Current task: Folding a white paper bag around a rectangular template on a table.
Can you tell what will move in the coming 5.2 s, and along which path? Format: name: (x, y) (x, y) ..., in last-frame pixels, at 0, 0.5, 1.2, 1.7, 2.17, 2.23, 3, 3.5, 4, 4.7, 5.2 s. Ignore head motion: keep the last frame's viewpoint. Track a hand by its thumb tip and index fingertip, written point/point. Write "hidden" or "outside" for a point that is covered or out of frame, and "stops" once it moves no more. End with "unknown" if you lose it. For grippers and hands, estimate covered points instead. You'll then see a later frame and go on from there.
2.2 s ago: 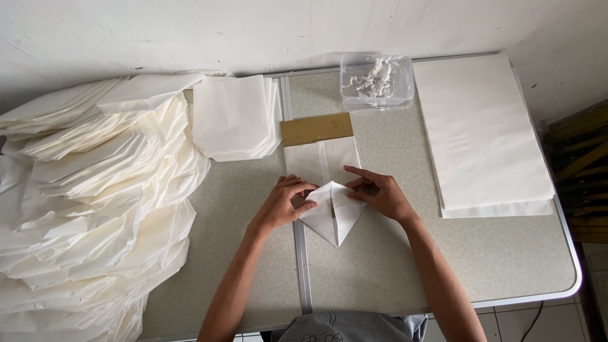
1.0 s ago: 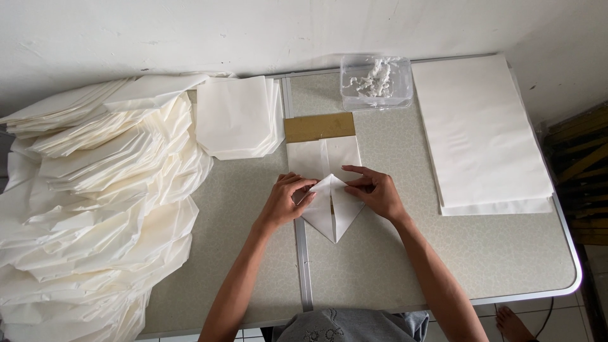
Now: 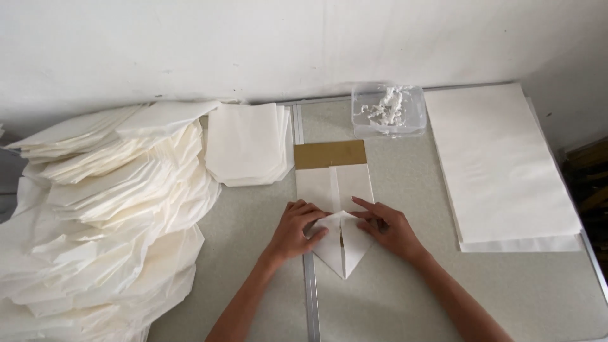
left hand: (328, 230)/(328, 218) (329, 232)/(335, 221) (329, 240)/(338, 233) (331, 238)/(336, 223) (322, 225)/(333, 215) (321, 224)/(333, 216) (323, 236)/(337, 231) (351, 243)/(338, 206) (351, 241)/(335, 225) (347, 234)/(335, 225) (339, 223)/(336, 226)

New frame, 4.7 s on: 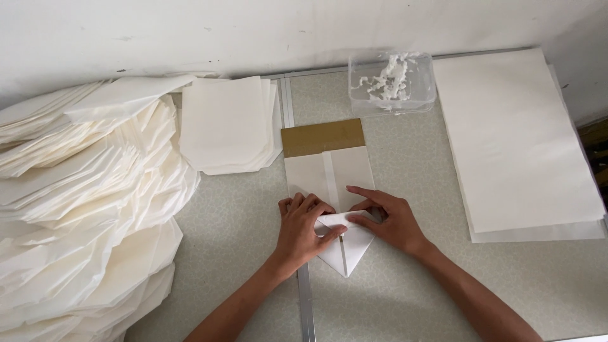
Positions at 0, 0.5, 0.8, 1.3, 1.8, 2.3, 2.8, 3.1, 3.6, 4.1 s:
left hand: (345, 228)/(331, 216) (335, 216)/(332, 218) (337, 217)/(333, 218) (347, 234)/(332, 217) (347, 234)/(330, 218) (345, 234)/(328, 218) (331, 221)/(327, 219) (326, 216)/(326, 220) (333, 224)/(326, 219) (323, 215)/(325, 219)
right hand: (352, 220)/(349, 188) (355, 220)/(349, 196) (355, 218)/(350, 195) (355, 221)/(350, 194) (341, 219)/(337, 185) (345, 205)/(336, 187) (346, 214)/(336, 193) (343, 230)/(335, 193) (342, 223)/(332, 198) (348, 210)/(334, 191)

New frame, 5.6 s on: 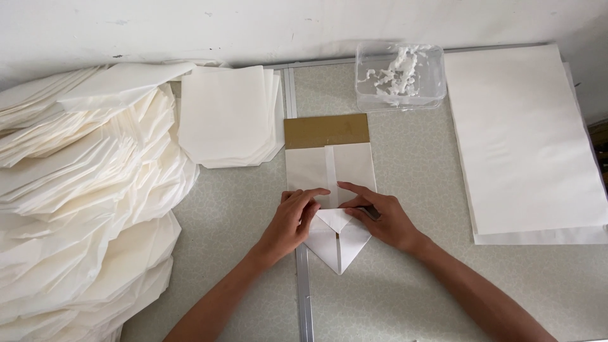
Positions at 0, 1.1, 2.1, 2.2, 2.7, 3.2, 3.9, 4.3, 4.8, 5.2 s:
left hand: (318, 206)/(329, 194) (314, 217)/(309, 210) (318, 221)/(315, 209) (318, 221)/(317, 206) (318, 216)/(323, 207) (315, 214)/(319, 206) (318, 217)/(321, 209) (320, 225)/(325, 222) (329, 254)/(326, 215) (333, 266)/(323, 218)
right hand: (348, 212)/(339, 183) (358, 215)/(344, 192) (361, 218)/(345, 199) (360, 218)/(346, 199) (360, 218)/(347, 199) (357, 218)/(344, 200) (349, 219)/(343, 195) (352, 220)/(338, 209) (342, 237)/(333, 220) (338, 268)/(325, 224)

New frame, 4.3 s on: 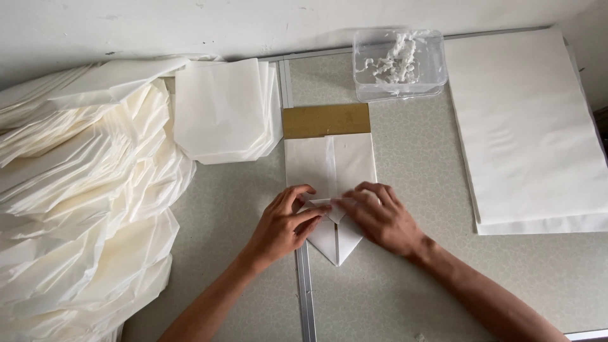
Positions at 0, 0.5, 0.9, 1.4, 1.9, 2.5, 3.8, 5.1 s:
left hand: (320, 218)/(324, 214) (329, 247)/(326, 208) (334, 259)/(323, 211) (338, 262)/(331, 214) (324, 226)/(325, 208) (328, 231)/(326, 207) (330, 226)/(330, 207) (329, 225)/(330, 212)
right hand: (352, 211)/(337, 201) (342, 229)/(332, 212) (339, 261)/(324, 217) (375, 131)/(380, 104) (400, 55)/(398, 51) (421, 53)/(401, 42) (350, 246)/(336, 256) (359, 239)/(341, 248)

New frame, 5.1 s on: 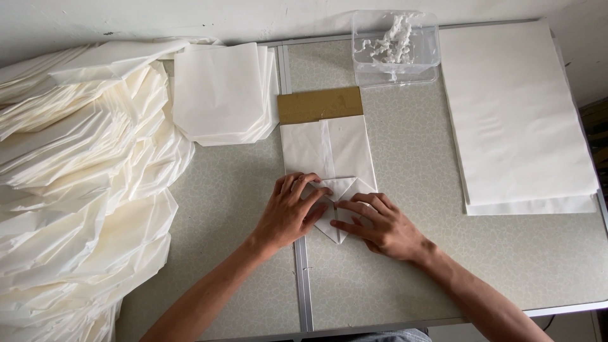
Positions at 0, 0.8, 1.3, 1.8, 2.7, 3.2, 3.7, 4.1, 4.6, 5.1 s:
left hand: (325, 206)/(327, 192) (326, 206)/(326, 194) (326, 206)/(326, 197) (321, 235)/(321, 217) (323, 231)/(319, 231) (314, 222)/(315, 224) (312, 221)/(305, 223) (316, 220)/(306, 223) (317, 222)/(311, 222) (320, 218)/(313, 221)
right hand: (355, 217)/(337, 225) (358, 223)/(335, 240) (359, 224)/(342, 228) (363, 223)/(348, 227) (376, 223)/(369, 219) (379, 229)/(362, 239) (374, 240)/(371, 247) (369, 229)/(352, 227) (357, 218)/(342, 208) (348, 215)/(344, 184)

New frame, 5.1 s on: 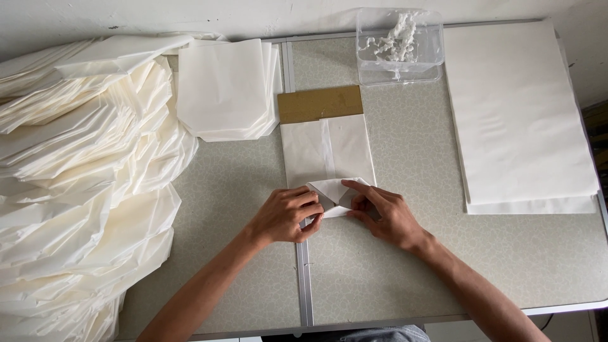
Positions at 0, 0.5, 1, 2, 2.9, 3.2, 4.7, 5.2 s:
left hand: (321, 215)/(315, 218) (333, 202)/(323, 173) (336, 196)/(322, 182) (336, 203)/(330, 193) (331, 217)/(332, 190) (333, 208)/(330, 197) (333, 206)/(330, 198) (336, 206)/(332, 202)
right hand: (350, 213)/(347, 182) (345, 207)/(343, 181) (347, 200)/(341, 179) (345, 196)/(347, 164) (350, 212)/(347, 169) (340, 205)/(344, 166) (341, 203)/(337, 175) (345, 206)/(337, 172)

